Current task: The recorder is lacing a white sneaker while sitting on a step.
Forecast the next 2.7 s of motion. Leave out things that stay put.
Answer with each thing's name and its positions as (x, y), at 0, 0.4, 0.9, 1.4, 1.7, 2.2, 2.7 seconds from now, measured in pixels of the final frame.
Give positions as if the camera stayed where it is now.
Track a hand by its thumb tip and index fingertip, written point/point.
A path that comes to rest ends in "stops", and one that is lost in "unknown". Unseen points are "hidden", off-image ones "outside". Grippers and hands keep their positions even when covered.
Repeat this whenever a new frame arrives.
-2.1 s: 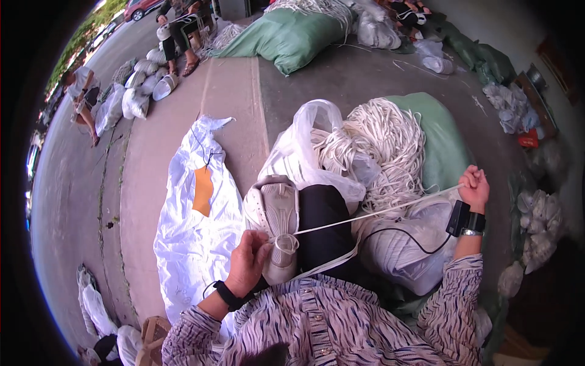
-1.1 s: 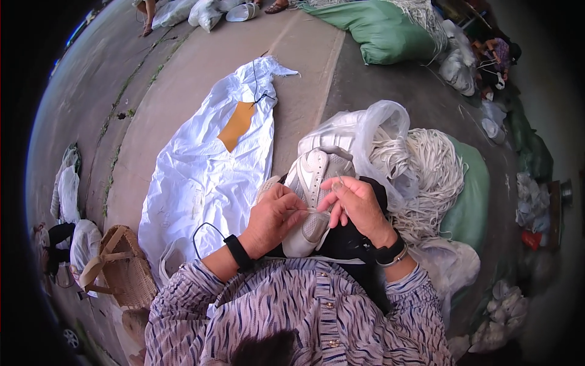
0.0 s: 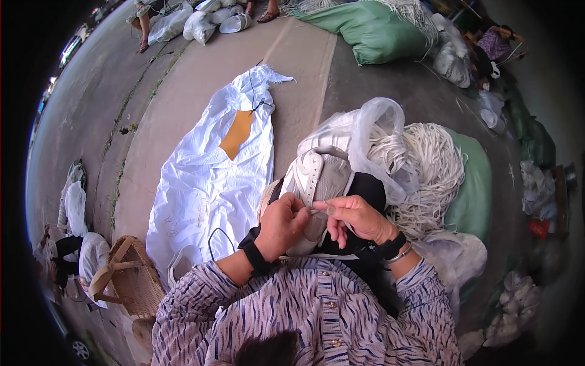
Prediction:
left hand: (306, 211)/(300, 213) (305, 208)/(298, 211) (301, 211)/(298, 211) (305, 216)/(302, 211) (314, 205)/(315, 195) (311, 212)/(315, 203) (308, 217)/(310, 208)
right hand: (330, 209)/(316, 208) (330, 212)/(314, 207) (328, 213)/(312, 210) (326, 217)/(314, 210) (324, 216)/(315, 213) (322, 204)/(320, 198) (313, 212)/(313, 206)

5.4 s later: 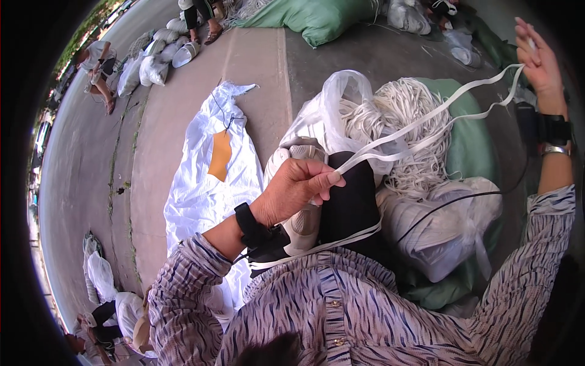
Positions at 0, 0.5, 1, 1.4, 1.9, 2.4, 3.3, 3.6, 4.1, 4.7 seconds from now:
white flat shoelace: (384, 144) (312, 189) (312, 198) (313, 202) (308, 185) (315, 175) (297, 199) (298, 197) (300, 201) (299, 202)
left hand: (338, 177)/(343, 185) (295, 216)/(285, 212) (304, 215)/(292, 214) (300, 220)/(289, 210) (303, 234)/(285, 204) (295, 192)/(296, 179) (104, 201)/(106, 202) (183, 170)/(190, 182) (278, 215)/(273, 225) (284, 220)/(283, 226)

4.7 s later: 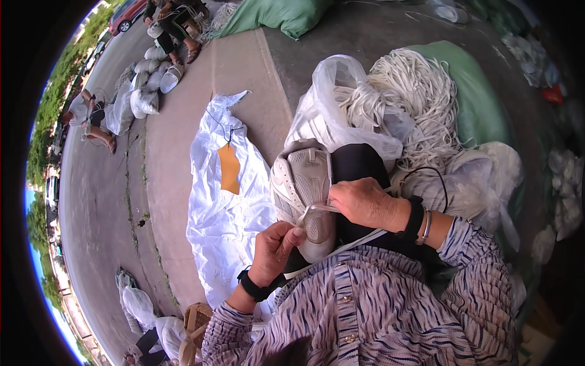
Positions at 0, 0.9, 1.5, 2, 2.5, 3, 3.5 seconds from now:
white flat shoelace: (311, 209) (316, 207) (322, 208) (332, 206) (326, 209) (331, 208) (319, 205)
left hand: (299, 230)/(299, 236) (297, 211)/(291, 213) (300, 192)/(303, 192) (315, 199)/(318, 190) (330, 173)/(328, 176) (326, 203)/(323, 194) (306, 176)/(305, 174)

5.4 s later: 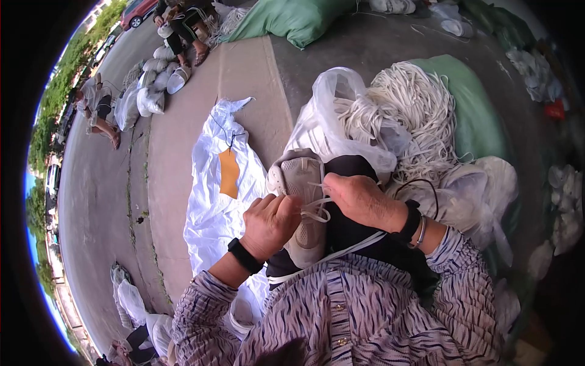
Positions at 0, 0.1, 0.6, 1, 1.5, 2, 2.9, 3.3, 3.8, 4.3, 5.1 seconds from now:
white flat shoelace: (314, 209) (314, 206) (307, 208) (302, 210) (295, 201) (294, 209) (304, 210) (301, 212) (304, 210) (300, 213) (296, 212)
left hand: (292, 208)/(294, 204) (295, 210)/(296, 201) (278, 220)/(268, 215) (251, 200)/(251, 202) (194, 175)/(196, 175) (221, 209)/(226, 210) (278, 209)/(281, 217) (281, 209)/(283, 220) (282, 203)/(276, 205) (284, 205)/(291, 196) (281, 168)/(286, 180)
right hand: (330, 190)/(331, 184) (332, 177)/(336, 180) (367, 153)/(362, 152) (329, 220)/(330, 225) (330, 183)/(326, 176) (388, 173)/(384, 177) (330, 196)/(334, 195) (326, 201)/(329, 200) (335, 201)/(332, 198) (325, 200)/(321, 195) (318, 154)/(312, 163)

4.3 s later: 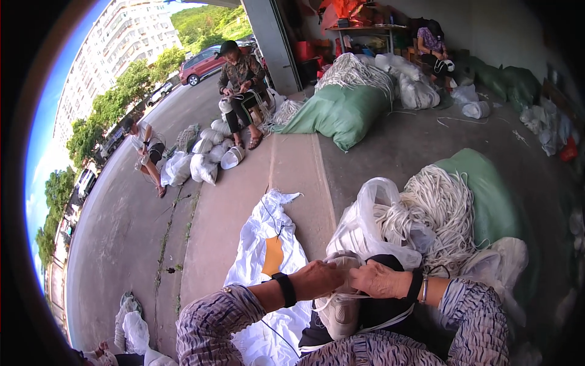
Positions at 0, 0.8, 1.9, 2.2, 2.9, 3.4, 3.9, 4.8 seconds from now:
white flat shoelace: (341, 296) (340, 294) (370, 280) (343, 287) (343, 290) (345, 288) (344, 289) (351, 292)
left hand: (328, 289)/(335, 283) (333, 261)/(335, 270) (373, 292)/(371, 287) (246, 248)/(257, 245) (333, 302)/(328, 298) (336, 293)/(332, 291) (323, 293)/(316, 294) (334, 297)/(335, 292)
right hand: (362, 288)/(359, 284) (362, 253)/(356, 259) (380, 256)/(369, 266) (473, 214)/(467, 216) (359, 279)/(360, 278) (407, 254)/(407, 253) (387, 282)/(381, 292) (367, 287)/(369, 287)

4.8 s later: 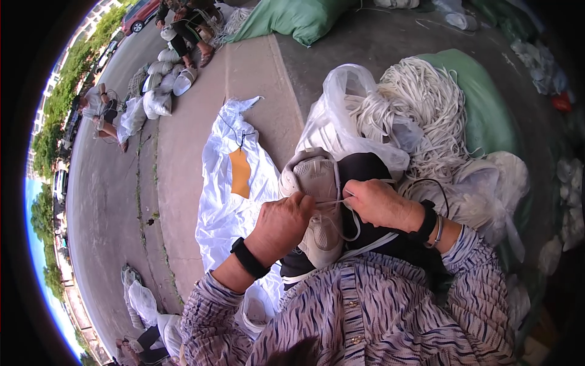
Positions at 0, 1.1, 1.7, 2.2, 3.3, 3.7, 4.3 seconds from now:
white flat shoelace: (327, 205) (320, 202) (318, 201) (322, 202) (312, 204) (319, 200) (322, 206)
left hand: (306, 215)/(307, 207) (307, 208)/(297, 216) (294, 207)/(286, 207) (284, 189)/(280, 183) (168, 195)/(170, 195) (239, 202)/(246, 211) (294, 207)/(298, 208)
right hand: (347, 198)/(350, 197) (346, 190)/(349, 197) (357, 212)/(355, 224) (365, 194)/(362, 188) (369, 209)/(370, 209) (395, 168)/(389, 165) (348, 192)/(354, 190)

